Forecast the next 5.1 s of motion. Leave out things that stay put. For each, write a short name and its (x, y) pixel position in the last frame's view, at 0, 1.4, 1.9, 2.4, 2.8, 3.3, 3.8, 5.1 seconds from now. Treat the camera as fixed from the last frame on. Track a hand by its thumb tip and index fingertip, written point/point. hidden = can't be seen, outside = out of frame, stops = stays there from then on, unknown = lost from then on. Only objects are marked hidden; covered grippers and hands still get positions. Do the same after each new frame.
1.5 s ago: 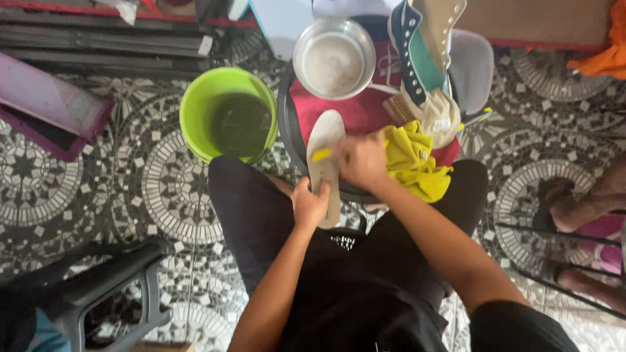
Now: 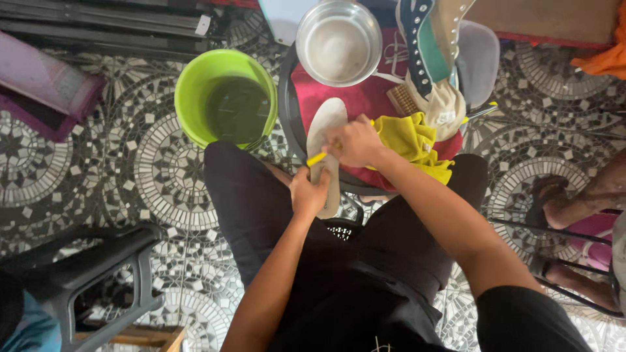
beige shoe insole: (322, 154) (323, 155) (325, 154) (324, 154) (324, 153) (324, 152) (324, 156) (341, 121)
yellow toothbrush: (340, 144) (353, 146) (365, 145) (367, 143) (353, 160) (346, 156) (374, 148) (392, 119)
yellow cloth: (413, 147) (413, 147) (413, 147) (413, 147) (413, 147) (413, 147) (413, 147) (493, 157)
left hand: (327, 169)/(316, 180) (329, 172)/(316, 179) (329, 172)/(317, 179) (329, 171)/(317, 178) (328, 169)/(317, 177) (329, 171)/(317, 176) (330, 173)/(318, 181) (299, 140)/(359, 132)
right hand: (328, 149)/(334, 145) (346, 147)/(358, 148) (361, 142)/(369, 146) (361, 140)/(371, 143) (339, 161)/(347, 163) (337, 156)/(349, 161) (379, 148)/(373, 152) (528, 177)/(514, 162)

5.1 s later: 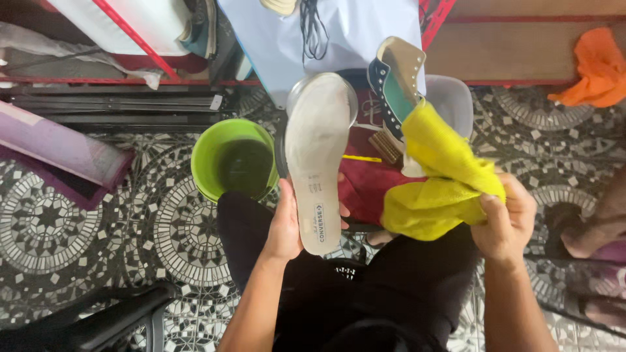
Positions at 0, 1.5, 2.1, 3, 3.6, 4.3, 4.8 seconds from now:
beige shoe insole: (317, 162) (354, 232) (349, 227) (303, 183) (306, 153) (290, 178) (284, 182)
yellow toothbrush: (358, 158) (358, 158) (358, 158) (358, 158) (358, 158) (346, 155) (340, 128)
yellow cloth: (442, 178) (389, 153) (380, 192) (389, 197) stops
left hand: (282, 179)/(335, 170) (338, 222)/(372, 239) (314, 202)/(359, 230) (260, 176)/(314, 167) (323, 206)/(325, 192) (306, 225)/(287, 203) (300, 228)/(282, 207)
right hand: (487, 195)/(475, 184) (372, 111)/(385, 119) (366, 151)/(381, 165) (361, 210)/(361, 206) (341, 220)/(338, 225) (352, 167)/(356, 154) (354, 136)/(352, 129)

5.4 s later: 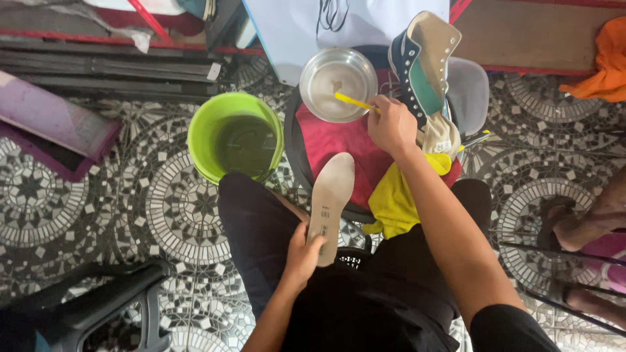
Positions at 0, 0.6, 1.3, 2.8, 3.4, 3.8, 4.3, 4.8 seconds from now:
yellow toothbrush: (366, 106) (373, 159) (372, 159) (370, 166) (376, 160) (378, 160) (377, 163) (387, 161)
left hand: (327, 235)/(318, 218) (332, 227)/(314, 208) (336, 227)/(316, 200) (332, 225)/(315, 199) stops
right hand: (372, 113)/(371, 106) (371, 159)/(375, 159) (372, 162)/(371, 164) (368, 169)/(366, 171) (374, 163)/(374, 166) (378, 162)/(376, 166) (377, 166)/(376, 169) (384, 160)/(388, 169)

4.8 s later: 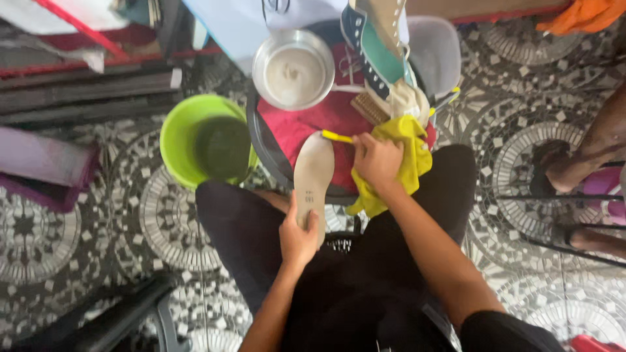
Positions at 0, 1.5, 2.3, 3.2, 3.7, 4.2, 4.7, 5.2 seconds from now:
yellow toothbrush: (353, 141) (319, 88) (346, 145) (346, 136) (338, 146) (334, 153) (352, 147) (350, 151)
right hand: (355, 140)/(361, 148) (319, 84)/(322, 94) (346, 144)/(351, 144) (347, 135)/(354, 138) (340, 148)/(341, 150) (337, 155)/(339, 157) (353, 147)/(362, 153) (352, 150)/(361, 156)

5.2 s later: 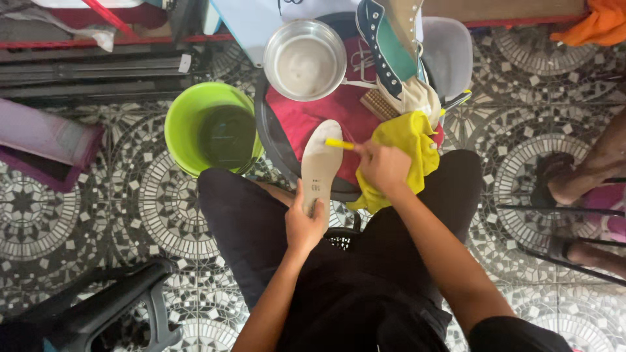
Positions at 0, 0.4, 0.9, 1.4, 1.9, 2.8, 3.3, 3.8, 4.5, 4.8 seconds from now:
yellow toothbrush: (356, 148) (362, 147) (365, 149) (354, 145) (328, 88) (341, 130) (339, 152) (346, 146) (349, 157) (339, 137)
right hand: (358, 147)/(367, 153) (364, 148)/(370, 152) (368, 150)/(377, 156) (355, 146)/(367, 156) (330, 87)/(341, 96) (342, 130)/(353, 138) (340, 153)/(352, 162) (346, 144)/(358, 155) (350, 158)/(361, 167) (340, 137)/(353, 143)

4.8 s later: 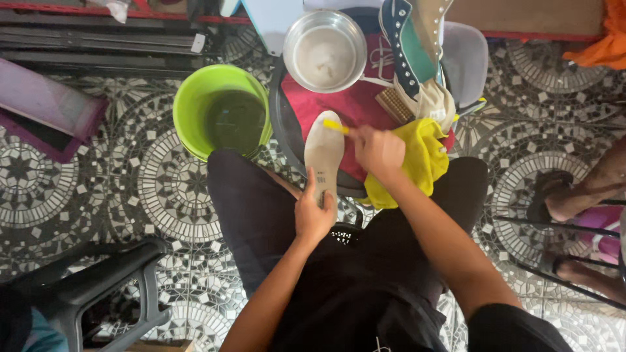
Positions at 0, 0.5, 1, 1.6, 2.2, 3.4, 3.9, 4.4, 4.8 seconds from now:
yellow toothbrush: (352, 133) (354, 123) (341, 145) (348, 138) (346, 137) (367, 132) (360, 165) (370, 151) (373, 132)
right hand: (354, 132)/(365, 140) (353, 123)/(365, 130) (345, 146)/(352, 150) (350, 139)/(356, 143) (351, 136)/(360, 149) (367, 131)/(376, 139) (361, 165)/(368, 171) (372, 151)/(380, 156) (373, 131)/(383, 138)

